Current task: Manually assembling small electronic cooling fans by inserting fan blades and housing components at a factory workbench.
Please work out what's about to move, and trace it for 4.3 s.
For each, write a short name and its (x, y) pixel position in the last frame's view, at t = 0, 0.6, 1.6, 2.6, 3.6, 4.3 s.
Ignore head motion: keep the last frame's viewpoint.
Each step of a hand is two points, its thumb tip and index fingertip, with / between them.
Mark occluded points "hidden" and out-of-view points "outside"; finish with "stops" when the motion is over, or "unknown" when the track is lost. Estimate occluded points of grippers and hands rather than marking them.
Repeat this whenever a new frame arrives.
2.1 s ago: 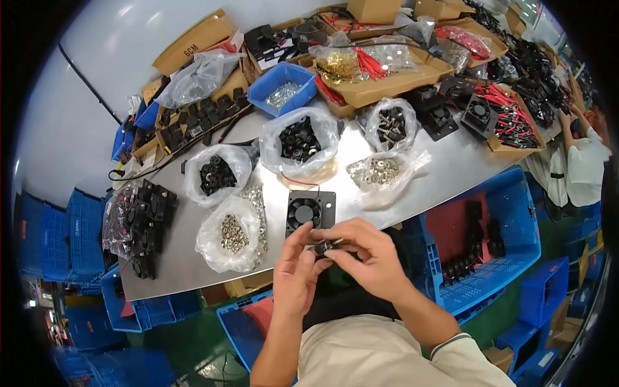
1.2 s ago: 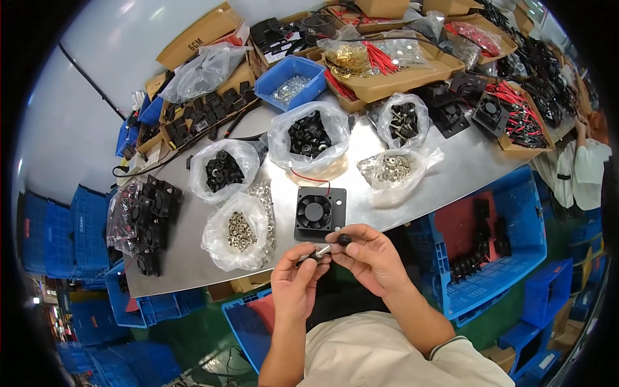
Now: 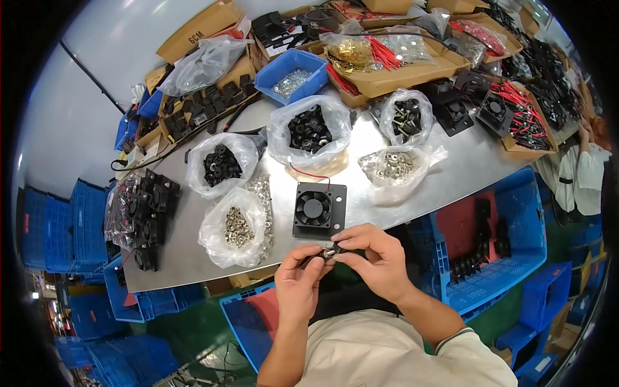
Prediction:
silver bolt with black head: (328, 253) (347, 245) (359, 221) (341, 216) hidden hidden
black plastic bushing: (339, 248) (345, 249) (356, 226) hidden hidden hidden
black plastic washer: hidden hidden hidden hidden (208, 172) (343, 213)
left hand: (318, 259)/(316, 247) (334, 262)/(331, 246) (312, 231)/(294, 192) (325, 232)/(317, 195) (331, 228)/(320, 201) (327, 230)/(316, 195)
right hand: (342, 256)/(340, 245) (348, 255)/(345, 236) (359, 231)/(363, 213) (358, 221)/(349, 201) (222, 176)/(219, 167) (347, 216)/(344, 207)

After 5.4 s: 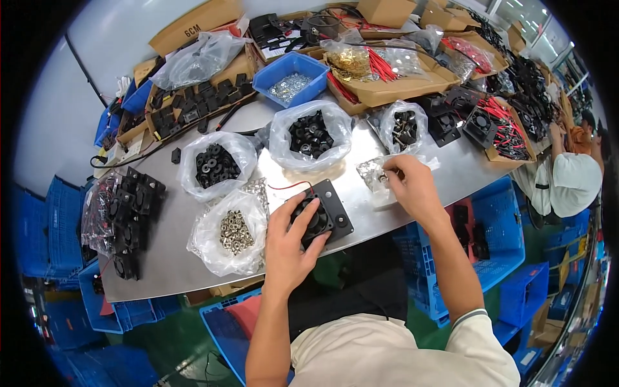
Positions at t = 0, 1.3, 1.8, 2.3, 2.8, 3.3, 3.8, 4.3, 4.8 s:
black cooling fan on mounting plate: (322, 214) (335, 202) (323, 212) (325, 210) (321, 212) stops
silver metal washer: (386, 174) (351, 217) (342, 219) (343, 219) (343, 219) hidden hidden hidden hidden
right hand: (392, 172)/(389, 165) (268, 242)/(255, 234) (244, 243)/(242, 237) (241, 238)/(240, 233) (353, 217)/(346, 208) (352, 225)/(345, 216) (349, 225)/(344, 216) (332, 263)/(325, 252) (352, 229)/(346, 218)

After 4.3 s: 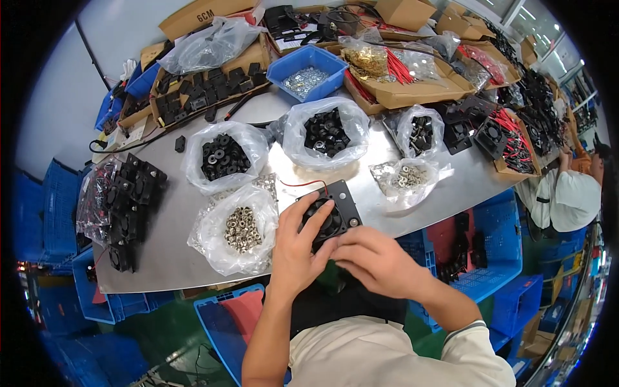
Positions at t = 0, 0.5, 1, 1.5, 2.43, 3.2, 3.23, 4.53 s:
right hand: (341, 266)/(335, 256) (363, 232)/(359, 222) (361, 227)/(354, 218) (359, 227)/(358, 217) (363, 226)/(356, 215) (360, 234)/(353, 214) (360, 234)/(352, 212) (343, 261)/(344, 250)

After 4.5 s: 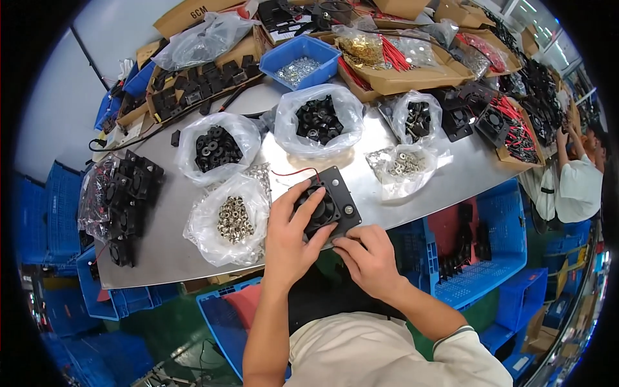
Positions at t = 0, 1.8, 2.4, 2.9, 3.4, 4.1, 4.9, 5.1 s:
black cooling fan on mounting plate: (326, 203) hidden (324, 202) (325, 202) (322, 221) hidden hidden hidden
right hand: (339, 251)/(339, 240) (355, 219)/(347, 203) (356, 226)/(350, 204) (360, 227)/(355, 204) (377, 206)/(376, 204) (395, 172)/(385, 167) (456, 89)/(461, 81) (427, 111)/(447, 87)

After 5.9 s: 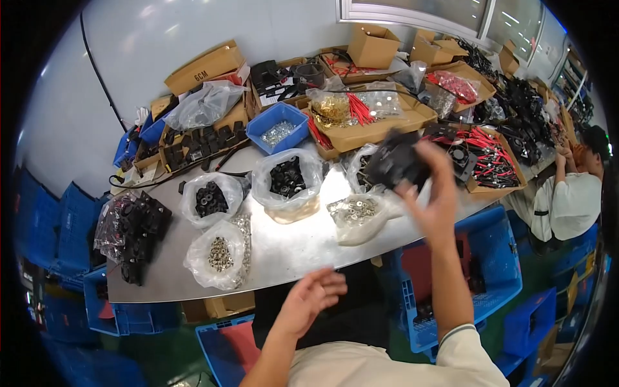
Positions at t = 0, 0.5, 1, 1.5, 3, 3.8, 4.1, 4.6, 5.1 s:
black cooling fan on mounting plate: (399, 163) (303, 254) (286, 258) (293, 244) stops
silver bolt with black head: hidden hidden hidden hidden (294, 262) (300, 272) (301, 275) (286, 276) (297, 275)
black plastic bushing: hidden hidden hidden hidden hidden (313, 265) (318, 268) (306, 261) (336, 264)
left hand: (323, 287)/(332, 269) (287, 264)/(287, 244) (272, 265)/(270, 244) (286, 252)/(267, 234) (283, 269)/(277, 258) (285, 276)/(287, 268) (286, 279)/(289, 271) (272, 281)/(274, 271) (286, 282)/(284, 272)
right hand: (405, 186)/(421, 150) (312, 285)/(329, 253) (346, 247)/(345, 234) (379, 173)/(379, 166) (301, 180)/(302, 173) (319, 271)/(313, 258) (322, 273)/(317, 260) (313, 263)/(305, 253) (341, 263)/(330, 256)

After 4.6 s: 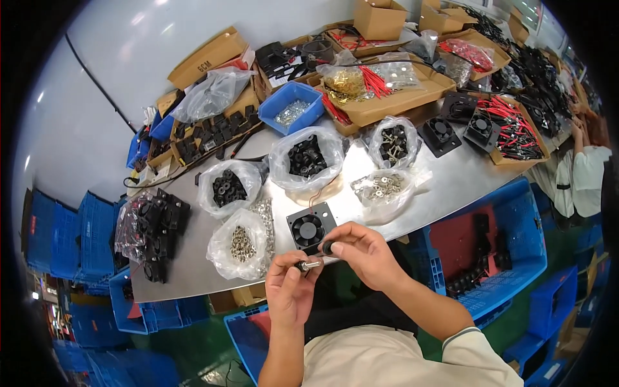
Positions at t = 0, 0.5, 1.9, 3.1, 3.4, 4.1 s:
silver bolt with black head: (308, 265) (320, 263) (329, 265) (369, 231) (345, 237) (338, 237)
black plastic bushing: (328, 248) (359, 248) (350, 255) (369, 233) (350, 237) hidden
left hand: (294, 271)/(295, 261) (309, 270)/(306, 260) (316, 275)/(312, 263) (323, 246)/(316, 215) (323, 253)/(310, 215) (322, 251)/(318, 219)
right hand: (335, 249)/(326, 239) (364, 247)/(352, 241) (359, 260)/(349, 242) (369, 239)/(367, 221) (355, 244)/(351, 229) (350, 244)/(346, 228)

